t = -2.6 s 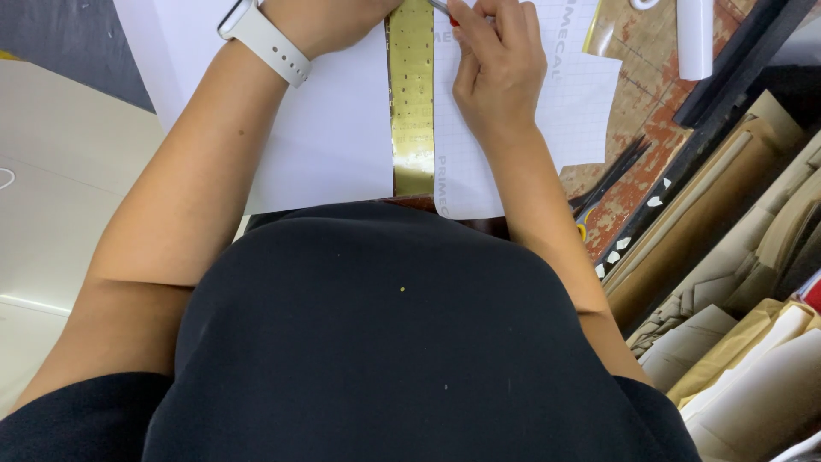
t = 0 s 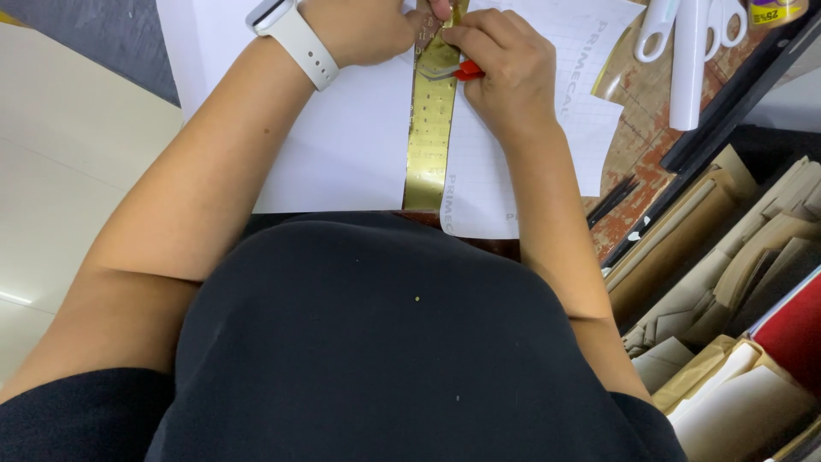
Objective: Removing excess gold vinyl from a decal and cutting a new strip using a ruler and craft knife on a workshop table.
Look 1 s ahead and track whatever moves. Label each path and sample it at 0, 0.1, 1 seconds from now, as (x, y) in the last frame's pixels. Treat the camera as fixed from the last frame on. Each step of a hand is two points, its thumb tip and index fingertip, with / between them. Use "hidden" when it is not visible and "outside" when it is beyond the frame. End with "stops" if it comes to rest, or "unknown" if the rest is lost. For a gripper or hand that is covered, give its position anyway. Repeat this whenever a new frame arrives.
right hand: (472, 34)/(448, 31) (478, 35)/(447, 30) (488, 50)/(453, 37)

